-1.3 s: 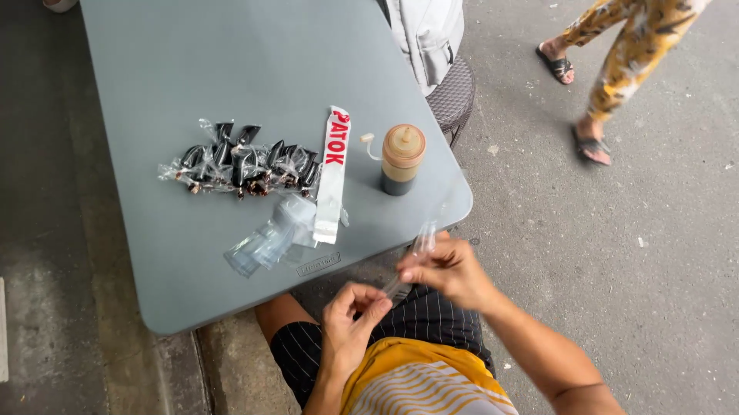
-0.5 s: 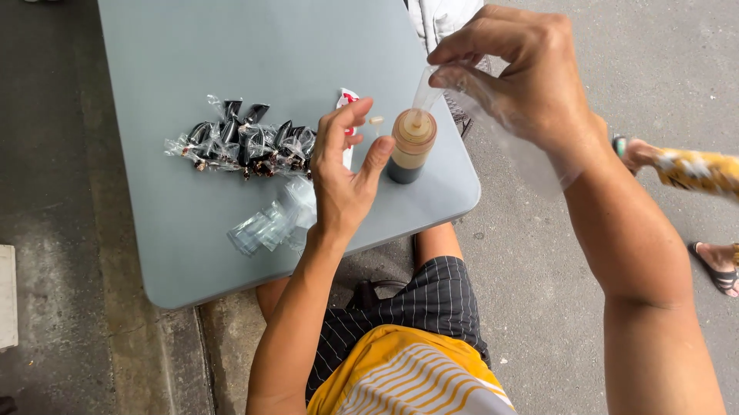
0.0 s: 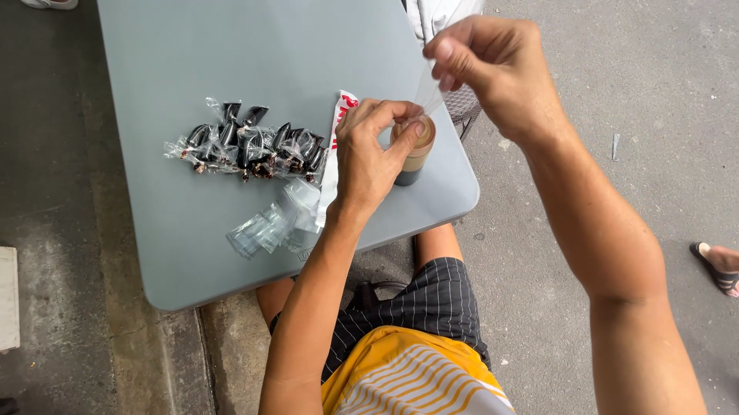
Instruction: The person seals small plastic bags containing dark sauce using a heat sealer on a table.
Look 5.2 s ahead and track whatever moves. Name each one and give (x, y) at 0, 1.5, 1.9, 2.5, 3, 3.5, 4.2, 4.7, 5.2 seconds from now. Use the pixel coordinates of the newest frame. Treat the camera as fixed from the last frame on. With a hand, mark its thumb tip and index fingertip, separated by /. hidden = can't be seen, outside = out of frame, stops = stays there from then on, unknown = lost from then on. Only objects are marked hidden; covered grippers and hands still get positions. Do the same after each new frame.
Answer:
squeeze bottle of dark sauce: (415, 152) (415, 152) (415, 152) (415, 152) (408, 199) (393, 143) (309, 167) (296, 183) (402, 138)
small clear plastic bag: (436, 71) (426, 91) (399, 124) (408, 132) (409, 232) (374, 279) (356, 256) (353, 254) (368, 250)
left hand: (421, 125)/(415, 115) (413, 155)/(411, 142) (408, 148)/(405, 132) (409, 154)/(401, 124) (409, 214)/(415, 205) (358, 255)/(384, 237) (348, 235)/(340, 191) (352, 233)/(369, 220) (365, 226)/(386, 218)
right hand: (439, 45)/(435, 52) (405, 153)/(414, 122) (400, 157)/(410, 141) (395, 165)/(411, 148) (424, 168)/(388, 182) (411, 103)/(384, 106) (346, 97)/(350, 72) (347, 90)/(349, 55) (395, 67)/(387, 14)

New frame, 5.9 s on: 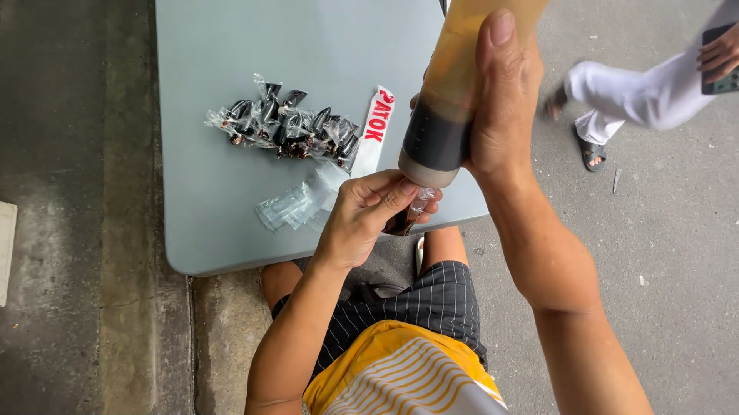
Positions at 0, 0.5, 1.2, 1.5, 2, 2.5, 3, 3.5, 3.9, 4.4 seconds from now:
squeeze bottle of dark sauce: (458, 86) (459, 83) (471, 196) (451, 194) (455, 151) stops
small clear plastic bag: (406, 216) (406, 215) (403, 204) (423, 180) (383, 165) (386, 172) (381, 159) (350, 186) (357, 230) (371, 166)
left hand: (414, 187)/(429, 187) (413, 186)/(431, 185) (404, 191)/(414, 195) (414, 172)/(423, 176) (376, 166)/(387, 160) (374, 189)/(401, 181) (372, 197)/(397, 200) (358, 204)/(377, 212) (330, 209)/(372, 221) (389, 211)/(387, 218)
right hand: (501, 20)/(466, 22) (504, 12)/(470, 18) (499, 227)/(487, 166) (436, 234)/(440, 192) (432, 191)/(465, 151) (377, 164)/(383, 159) (376, 97)/(394, 108) (359, 219)/(332, 179) (369, 214)/(381, 203) (386, 160)/(376, 165)

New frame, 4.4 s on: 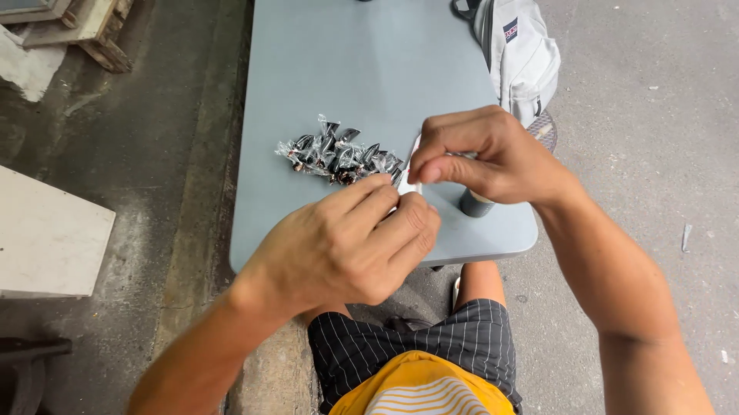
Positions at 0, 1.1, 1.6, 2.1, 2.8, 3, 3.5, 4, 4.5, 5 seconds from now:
small clear plastic bag: (411, 179) (424, 240) (463, 230) (435, 211) (406, 230) (394, 211) (404, 220) (393, 231) (387, 224) (384, 218)
left hand: (421, 209)/(420, 217) (420, 209)/(421, 214) (439, 220)/(437, 227) (420, 213)/(419, 216) (399, 226)/(393, 228) (390, 218)/(388, 222) (389, 231)/(395, 227) (390, 238)/(394, 212) (383, 241)/(378, 209) (380, 231)/(381, 217)
right hand: (423, 175)/(415, 181) (405, 205)/(399, 209) (418, 252)/(416, 261) (420, 244)/(413, 253) (399, 248)/(389, 248) (391, 240)/(385, 242) (398, 232)/(402, 226) (396, 230)/(395, 230) (393, 234)/(385, 235) (389, 224)/(393, 228)

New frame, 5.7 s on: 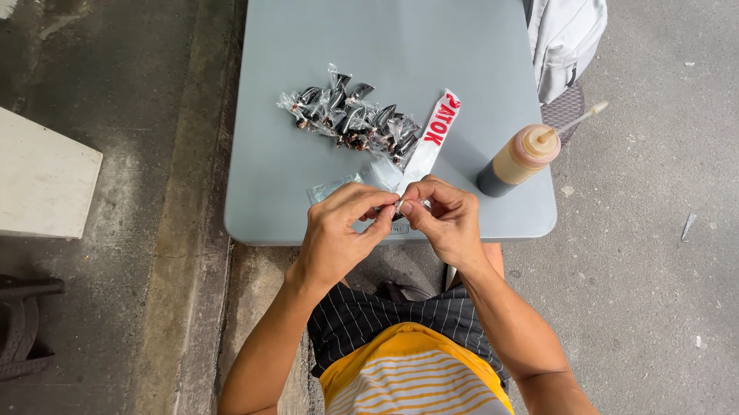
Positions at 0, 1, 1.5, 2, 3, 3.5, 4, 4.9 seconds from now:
small clear plastic bag: (401, 206) (374, 222) (338, 119) (307, 78) hidden hidden hidden hidden
small clear plastic bag: hidden hidden hidden hidden (388, 120) (408, 111) (407, 104) (393, 220)
left hand: (392, 205)/(399, 201) (356, 213)/(357, 211) (278, 188)/(279, 181) (285, 180)/(290, 176) (399, 150)/(397, 137) (394, 180)/(399, 172) (394, 217)/(395, 214) (374, 264)/(380, 256)
right hand: (399, 203)/(403, 205) (378, 235)/(384, 221) (335, 126)/(326, 113) (326, 73)/(292, 61) (375, 100)/(378, 98) (412, 52)/(413, 63) (412, 98)/(409, 82) (440, 218)/(475, 202)

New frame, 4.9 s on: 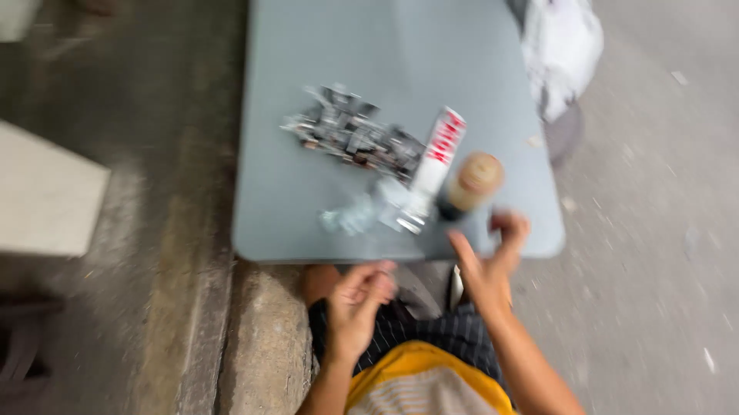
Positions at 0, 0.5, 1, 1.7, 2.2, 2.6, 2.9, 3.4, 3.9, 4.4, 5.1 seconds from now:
small clear plastic bag: (404, 234) (398, 282) (397, 295) (382, 261) (370, 318) (375, 315) (389, 295) (382, 308) (371, 295) (390, 316) (413, 306)
left hand: (385, 278)/(390, 269) (377, 330)/(380, 322) (373, 351)/(370, 350) (379, 334)/(371, 336) (363, 348)/(363, 352) (367, 349)/(360, 352) (368, 354)/(362, 359) (366, 357)/(360, 361) (366, 352)/(355, 353) (361, 376)/(366, 340) (393, 350)/(398, 339)
right hand: (450, 231)/(485, 215) (423, 257)/(414, 254) (422, 255)/(415, 241) (395, 286)/(387, 282) (377, 290)/(369, 288) (387, 281)/(377, 277) (392, 273)/(394, 272) (395, 259)/(386, 262) (411, 271)/(384, 263) (382, 315)/(383, 311) (420, 280)/(417, 274)

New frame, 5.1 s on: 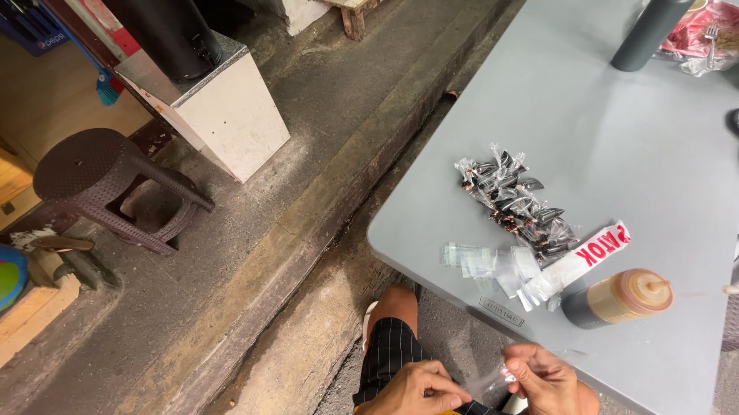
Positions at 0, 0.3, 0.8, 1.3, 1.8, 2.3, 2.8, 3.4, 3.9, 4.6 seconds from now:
small clear plastic bag: (494, 378) (506, 372) (566, 367) (536, 340) (721, 312) outside outside (701, 209) (737, 274) (669, 233)
left hand: (461, 401)/(469, 396) (475, 409)/(468, 390) (490, 414)/(501, 375) (519, 385)/(518, 383) (515, 379)/(514, 358) (535, 357)/(538, 339) (557, 329)/(556, 315) (681, 283)/(671, 274) (684, 286)/(685, 271) (671, 281)/(664, 271)
right hand: (510, 361)/(507, 354) (522, 361)/(525, 350) (585, 353)/(563, 353) (533, 373)/(528, 346) (681, 325)/(658, 322) outside outside (712, 288)/outside (665, 286)/(675, 289) (650, 287)/(673, 273)

